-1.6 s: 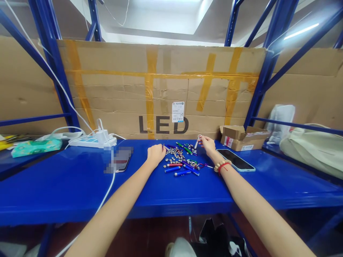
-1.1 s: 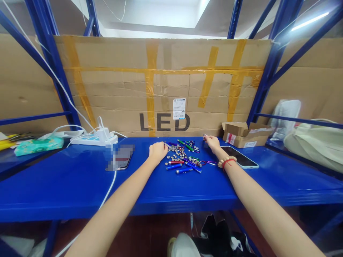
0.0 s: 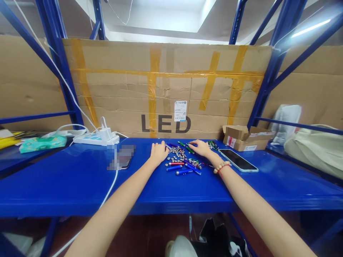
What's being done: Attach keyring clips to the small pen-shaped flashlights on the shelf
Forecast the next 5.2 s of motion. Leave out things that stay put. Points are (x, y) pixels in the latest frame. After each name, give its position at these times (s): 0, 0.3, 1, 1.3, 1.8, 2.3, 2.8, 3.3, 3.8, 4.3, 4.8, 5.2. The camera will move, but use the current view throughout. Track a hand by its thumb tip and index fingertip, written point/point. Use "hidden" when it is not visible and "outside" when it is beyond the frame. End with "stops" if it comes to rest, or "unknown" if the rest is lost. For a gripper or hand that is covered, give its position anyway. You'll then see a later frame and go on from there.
right hand: (189, 144)/(189, 144) (186, 149)/(185, 148) (189, 149)/(185, 147) (187, 147)/(184, 145) (181, 148)/(183, 150) (190, 148)/(182, 146) (190, 149)/(182, 146) (178, 148)/(173, 144) (172, 148)/(167, 142) (171, 148)/(167, 144) (177, 137)/(186, 146) (176, 138)/(185, 146)

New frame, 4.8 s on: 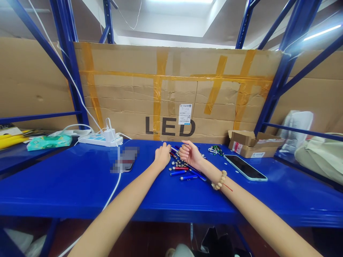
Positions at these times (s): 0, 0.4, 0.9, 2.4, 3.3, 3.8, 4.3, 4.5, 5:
right hand: (182, 140)/(190, 150) (181, 141)/(190, 150) (179, 151)/(178, 146) (176, 157)/(173, 149) (180, 155)/(177, 150) (182, 156)/(177, 150) (180, 153)/(179, 151) (181, 142)/(187, 150) (185, 141)/(193, 150)

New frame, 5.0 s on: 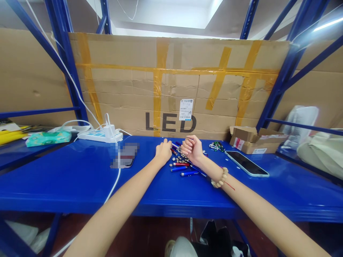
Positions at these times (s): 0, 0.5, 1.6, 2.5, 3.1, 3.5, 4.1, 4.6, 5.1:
left hand: (168, 148)/(171, 147) (168, 148)/(171, 147) (172, 147)/(171, 147) (175, 150)/(172, 148) (176, 150)/(171, 147) (177, 151)/(172, 148) (178, 152)/(172, 147) (167, 138)/(165, 139) (177, 146)/(173, 145)
right hand: (186, 136)/(194, 145) (184, 138)/(192, 147) (174, 145)/(170, 146) (171, 153)/(167, 147) (170, 155)/(168, 148) (170, 154)/(166, 147) (170, 155)/(166, 149) (177, 148)/(175, 146) (176, 156)/(176, 157)

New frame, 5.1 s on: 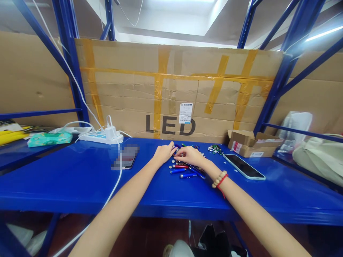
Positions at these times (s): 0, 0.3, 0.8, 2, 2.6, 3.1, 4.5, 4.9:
blue-purple pen flashlight: (176, 148) (174, 152) (174, 154) (172, 152) (177, 148) (167, 181) (162, 188) (164, 189)
left hand: (176, 148)/(172, 148) (175, 153)/(172, 156) (176, 154)/(174, 155) (175, 152)/(173, 155) (171, 147)/(167, 151) (169, 166)/(164, 174) (169, 168)/(166, 179) (171, 172)/(167, 179)
right hand: (175, 158)/(176, 159) (178, 160)/(177, 159) (179, 158)/(176, 157) (173, 152)/(173, 149) (174, 149)/(174, 145) (187, 158)/(184, 154) (167, 172)/(165, 163) (167, 172)/(165, 163)

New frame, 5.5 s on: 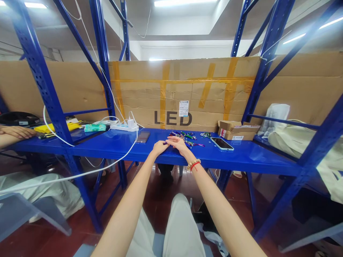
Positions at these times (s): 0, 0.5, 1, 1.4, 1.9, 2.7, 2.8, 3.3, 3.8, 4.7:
blue-purple pen flashlight: (165, 143) (165, 142) (165, 143) (164, 141) (165, 143) (165, 141) (165, 140) (158, 138) (161, 141) (164, 142)
left hand: (170, 143)/(169, 146) (166, 143)/(167, 142) (165, 144)/(167, 143) (161, 143)/(166, 142) (162, 144)/(165, 140) (160, 138)/(161, 135) (162, 142)/(163, 137) (159, 136)/(161, 135) (162, 140)/(166, 139) (162, 142)/(167, 141)
right hand: (167, 140)/(167, 138) (166, 141)/(166, 140) (165, 142)/(166, 141) (164, 142)/(164, 139) (167, 144)/(168, 144) (167, 141)/(166, 140) (167, 141)/(166, 141) (167, 144)/(169, 144) stops

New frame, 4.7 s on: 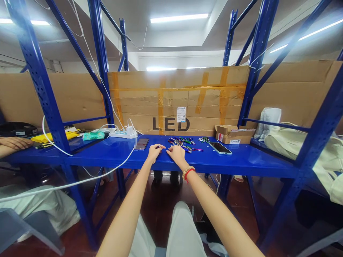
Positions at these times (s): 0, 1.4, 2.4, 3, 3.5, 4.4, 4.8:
right hand: (167, 150)/(169, 151) (165, 151)/(168, 152) (164, 146)/(161, 146) (163, 148)/(161, 148) (165, 148)/(162, 147) (166, 150)/(168, 150) (163, 151)/(164, 150)

